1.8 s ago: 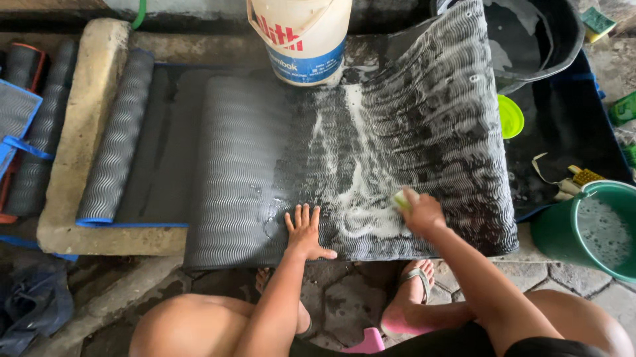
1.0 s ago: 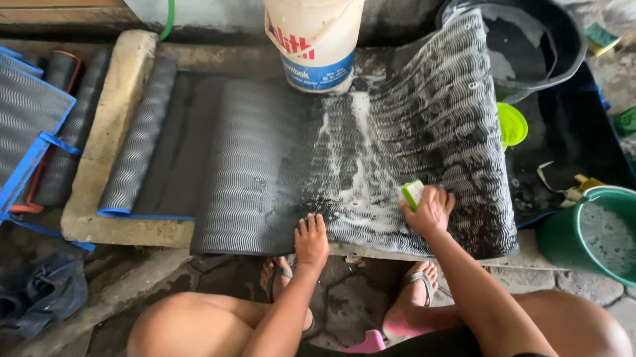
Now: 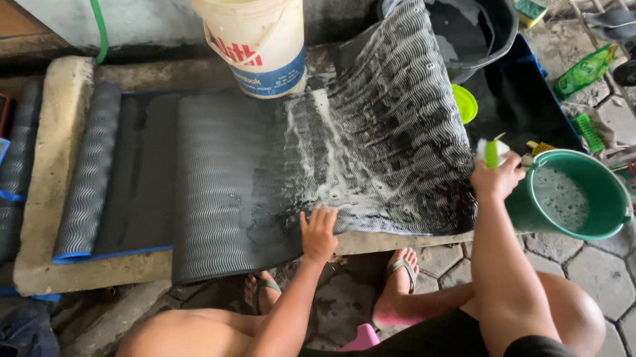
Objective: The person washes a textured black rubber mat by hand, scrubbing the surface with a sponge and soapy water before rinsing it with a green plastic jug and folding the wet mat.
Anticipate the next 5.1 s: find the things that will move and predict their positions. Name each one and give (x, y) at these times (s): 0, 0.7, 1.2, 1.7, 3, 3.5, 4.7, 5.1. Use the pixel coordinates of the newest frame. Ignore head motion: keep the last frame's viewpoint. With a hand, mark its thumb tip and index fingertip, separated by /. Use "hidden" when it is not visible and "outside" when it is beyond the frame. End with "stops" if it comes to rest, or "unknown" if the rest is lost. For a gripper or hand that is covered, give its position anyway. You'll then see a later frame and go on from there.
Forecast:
black textured rubber mat: (323, 164) (314, 162) (308, 155) (302, 158) (311, 181) (316, 174) stops
green and white scrub sponge: (493, 153) hidden hidden (461, 184) stops
left hand: (328, 235)/(337, 215) (322, 238)/(320, 213) (299, 218)/(298, 196) (318, 225)/(318, 204) (352, 232)/(309, 210) (372, 267)/(367, 227) (320, 110)/(306, 84) (318, 93)/(307, 90)
right hand: (480, 167)/(506, 163) (422, 172)/(452, 135) (434, 155)/(435, 164) (348, 244)/(340, 195) (326, 149)/(339, 135) (308, 107)/(315, 86) (314, 116)/(322, 89) (378, 247)/(386, 263)

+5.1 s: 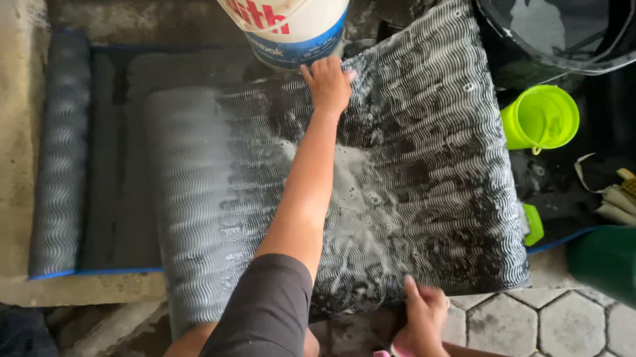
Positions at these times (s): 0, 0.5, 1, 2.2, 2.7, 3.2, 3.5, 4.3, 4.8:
black textured rubber mat: (343, 183) (351, 179) (347, 176) (346, 192) (319, 232) (352, 207) (357, 222) (349, 209) (359, 213)
left hand: (358, 76)/(343, 68) (363, 25)/(351, 32) (374, 23)/(334, 5) (375, 58)/(338, 15) (385, 211)/(348, 128) (438, 230)/(425, 186) (392, 259)/(385, 216) (388, 247)/(364, 214) (307, 200)/(275, 177)
right hand: (410, 285)/(415, 301) (423, 311)/(407, 300) (408, 314)/(405, 322) (394, 194)/(399, 186) (371, 209)/(371, 190) (455, 206)/(464, 197) (480, 185)/(545, 168) (456, 157)/(486, 119) (474, 188)/(512, 173)

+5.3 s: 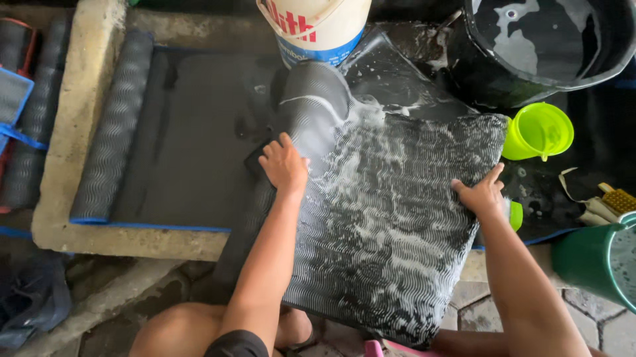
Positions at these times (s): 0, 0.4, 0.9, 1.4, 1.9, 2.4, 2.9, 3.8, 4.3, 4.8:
black textured rubber mat: (363, 198) (371, 191) (373, 189) (366, 188) (373, 175) (371, 167) (364, 160) (366, 201) (361, 175) (363, 172)
left hand: (307, 168)/(283, 142) (314, 156)/(290, 133) (308, 173)/(299, 148) (306, 209)/(305, 192) (312, 334)/(327, 330) (333, 282)/(337, 264) (298, 182)/(263, 124) (263, 218)/(244, 204) (273, 199)/(253, 185) (261, 176)/(249, 177)
right hand: (454, 187)/(505, 171) (311, 276)/(312, 228) (285, 289)/(273, 276) (309, 318)/(298, 260) (331, 257)/(317, 251) (334, 233)/(328, 223) (317, 238)/(309, 223) (462, 223)/(477, 199) (442, 176)/(478, 159) (456, 179)/(487, 170)

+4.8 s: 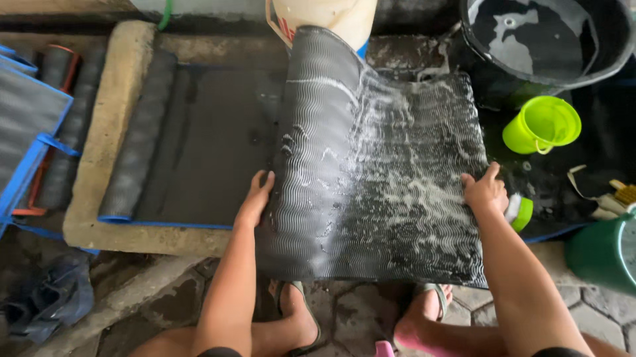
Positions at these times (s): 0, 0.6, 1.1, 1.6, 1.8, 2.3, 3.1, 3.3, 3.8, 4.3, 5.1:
black textured rubber mat: (373, 174) (366, 174) (374, 179) (358, 168) (355, 174) stops
lime green plastic jug: (542, 125) (542, 125) (542, 125) (542, 125) (542, 125) (542, 125) (589, 38) (539, 55) (527, 57) (389, 209) (387, 226)
left hand: (275, 175)/(264, 178) (264, 179)/(236, 182) (252, 183)/(273, 194) (243, 180)/(199, 165) (290, 192)/(267, 177) (373, 219)/(345, 192) (383, 200)/(355, 176) (384, 203)/(360, 170) (386, 204)/(360, 178) (364, 288)/(374, 241) (360, 237)/(348, 212)
right hand: (466, 180)/(496, 171) (482, 177)/(512, 178) (430, 192)/(467, 169) (431, 196)/(468, 174) (435, 197)/(469, 177) (541, 150)/(554, 158) (594, 76)/(634, 34) (542, 68)/(546, 44) (551, 72)/(555, 61) (402, 200)/(396, 184) (387, 213)/(394, 211)

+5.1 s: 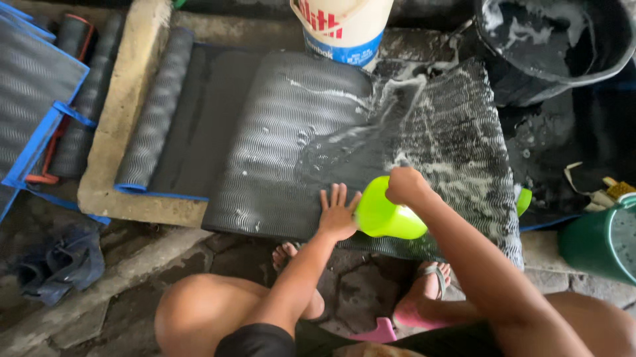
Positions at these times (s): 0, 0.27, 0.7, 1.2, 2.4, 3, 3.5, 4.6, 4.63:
green and white scrub sponge: (522, 200) (522, 200) (522, 200) (522, 200) (540, 202) (625, 233) (396, 193) (359, 157) (357, 166)
lime green plastic jug: (391, 209) (388, 186) (366, 199) (420, 140) (539, 156) stops
left hand: (365, 218)/(354, 194) (315, 185)/(299, 164) (346, 205)/(337, 183) (350, 204)/(334, 183) (376, 210)/(358, 189) (352, 209)/(333, 187) (362, 210)/(338, 186) (368, 206)/(339, 183) (368, 207)/(339, 184)
right hand: (392, 197)/(398, 196) (400, 177)/(406, 181) (368, 178)/(376, 180) (453, 140)/(455, 128) (526, 206)/(535, 196) (627, 232)/(629, 240) (398, 215)/(391, 184) (362, 174)/(358, 156) (363, 185)/(357, 167)

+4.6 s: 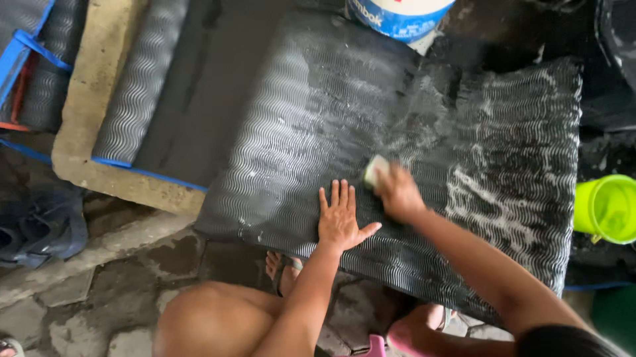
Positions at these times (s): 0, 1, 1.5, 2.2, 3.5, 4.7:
green and white scrub sponge: (377, 173) (411, 154) (441, 144) (409, 175) (350, 166) (350, 153)
left hand: (381, 230)/(352, 193) (379, 229)/(360, 194) (379, 228)/(361, 195) (380, 226)/(360, 192) (378, 226)/(362, 187) (380, 223)/(362, 183)
right hand: (379, 194)/(376, 172) (407, 177)/(409, 156) (436, 164)/(440, 140) (410, 193)/(408, 173) (358, 173)/(350, 155) (363, 157)/(352, 151)

